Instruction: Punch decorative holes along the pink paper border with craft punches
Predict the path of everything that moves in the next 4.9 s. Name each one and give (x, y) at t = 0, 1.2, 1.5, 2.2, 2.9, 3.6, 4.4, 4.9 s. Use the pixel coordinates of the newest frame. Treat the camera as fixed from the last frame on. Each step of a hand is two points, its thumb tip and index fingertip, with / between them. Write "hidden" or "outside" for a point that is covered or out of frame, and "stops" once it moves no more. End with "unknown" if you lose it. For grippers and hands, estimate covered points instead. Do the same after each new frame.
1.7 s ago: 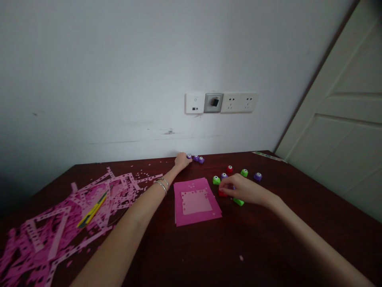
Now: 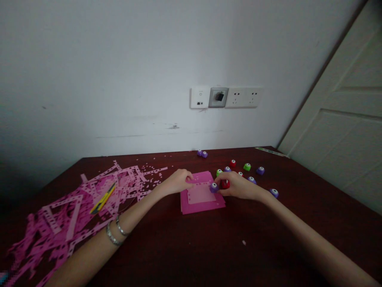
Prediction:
light pink paper sheet: (201, 193) (199, 192) (200, 192) (200, 192) (203, 192) (208, 190) (203, 194) (203, 195)
left hand: (193, 186)/(195, 183) (188, 186)/(188, 188) (189, 187)/(189, 188) (190, 187)/(189, 188) (197, 182)/(198, 181) (211, 199)/(209, 193) (218, 183)/(211, 191) (220, 191)/(213, 194)
right hand: (220, 192)/(215, 188) (221, 192)/(216, 190) (221, 192)/(217, 190) (222, 192)/(217, 189) (222, 194)/(216, 189) (223, 194)/(216, 191) (213, 187)/(224, 198) (216, 192)/(224, 196)

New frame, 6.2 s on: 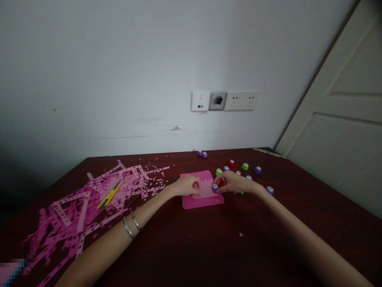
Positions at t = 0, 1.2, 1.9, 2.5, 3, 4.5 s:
purple craft punch: (215, 188) (227, 185) (227, 183) (227, 183) (229, 182) hidden
purple craft punch: (201, 154) (201, 154) (200, 154) (197, 153) (202, 171) (208, 179)
left hand: (202, 196)/(199, 190) (201, 192)/(198, 188) (201, 155)/(198, 155) (199, 155)/(196, 156) (201, 177)/(202, 170) (208, 185)/(208, 183)
right hand: (218, 191)/(215, 188) (227, 185)/(227, 183) (221, 185)/(222, 189) (222, 183)/(223, 188) (219, 183)/(216, 185) (210, 187)/(210, 186)

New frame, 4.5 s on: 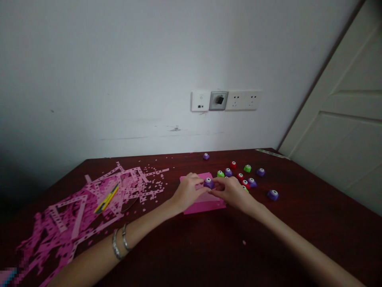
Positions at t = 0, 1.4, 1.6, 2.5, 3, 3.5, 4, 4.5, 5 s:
light pink paper sheet: (204, 197) (199, 191) (195, 192) (198, 192) (200, 191) (202, 191) stops
purple craft punch: (208, 183) (220, 192) (218, 193) stops
left hand: (209, 188)/(208, 187) (189, 185)/(190, 184) (185, 184)/(186, 185) (188, 187)/(188, 188) (190, 186)/(190, 188) (199, 196)/(202, 183) (203, 201)/(208, 187) (204, 201)/(206, 189) (209, 191)/(206, 186)
right hand: (211, 191)/(211, 190) (225, 197)/(220, 194) (222, 197)/(218, 196) (219, 198)/(214, 197) (219, 198)/(214, 197) (219, 199)/(216, 199) (220, 199)/(217, 199) (220, 199)/(217, 199) (217, 189)/(228, 199)

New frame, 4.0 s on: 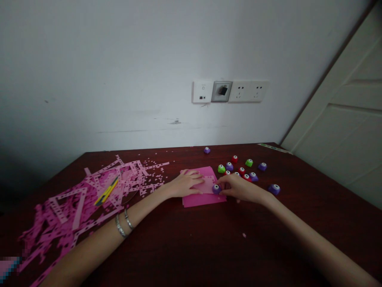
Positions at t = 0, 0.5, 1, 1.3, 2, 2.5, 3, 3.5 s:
purple craft punch: (216, 189) (216, 188) (216, 189) (216, 189) (217, 190) (217, 190) (217, 189) (226, 184)
left hand: (203, 194)/(208, 181) (205, 195)/(207, 183) (210, 185)/(206, 180) (217, 181)/(209, 188) (218, 188)/(211, 192) (217, 185)/(209, 189) (201, 193)/(207, 187) (200, 194)/(206, 187)
right hand: (221, 193)/(218, 193) (221, 193)/(217, 193) (218, 183)/(229, 193) (214, 185)/(228, 198) (217, 188)/(225, 196) (219, 188)/(227, 196) (219, 193)/(217, 189) (230, 188)/(228, 185)

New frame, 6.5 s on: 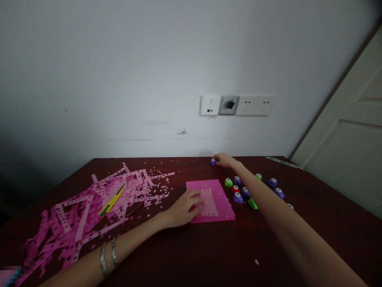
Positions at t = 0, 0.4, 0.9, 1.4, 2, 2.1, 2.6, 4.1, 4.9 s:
light pink paper sheet: (207, 203) (206, 203) (206, 202) (206, 203) (205, 203) (205, 203) (208, 202) (214, 206) (213, 207)
purple craft punch: (213, 162) (215, 162) (218, 189) (217, 194) stops
left hand: (201, 208)/(206, 207) (196, 197)/(200, 196) (195, 192)/(195, 191) (196, 194)/(194, 191) (195, 190)/(196, 191) (196, 190)/(196, 191) (198, 191)/(198, 192) (205, 195)/(205, 191) (220, 188)/(211, 195)
right hand: (218, 164)/(213, 161) (217, 164)/(217, 162) (220, 192)/(221, 187) (220, 198)/(219, 192) (222, 194)/(218, 189) (222, 195)/(218, 189) (221, 196)/(218, 191) (223, 196)/(222, 194) (217, 193)/(228, 195)

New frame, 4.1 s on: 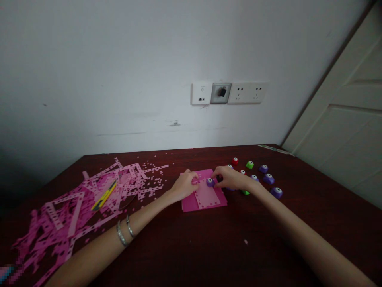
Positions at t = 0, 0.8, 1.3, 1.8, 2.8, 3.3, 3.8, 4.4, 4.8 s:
light pink paper sheet: (207, 195) (206, 196) (206, 195) (206, 195) (207, 193) (206, 194) (205, 193) (201, 182) (200, 180)
purple craft punch: (210, 182) (210, 182) (211, 183) (210, 182) (226, 168) (250, 170) stops
left hand: (199, 185)/(199, 181) (212, 177)/(204, 185) (208, 182)/(205, 185) (205, 179)/(203, 184) (205, 205)/(203, 194) (199, 195)/(199, 189) (196, 192)/(193, 185) (191, 176)/(189, 174) (189, 172)/(189, 172)
right hand: (215, 185)/(214, 182) (210, 182)/(220, 183) (213, 183)/(216, 184) (213, 177)/(217, 181) (229, 172)/(225, 168) (252, 172)/(251, 170) (247, 166)/(246, 163) (218, 173)/(214, 171) (210, 177)/(210, 178)

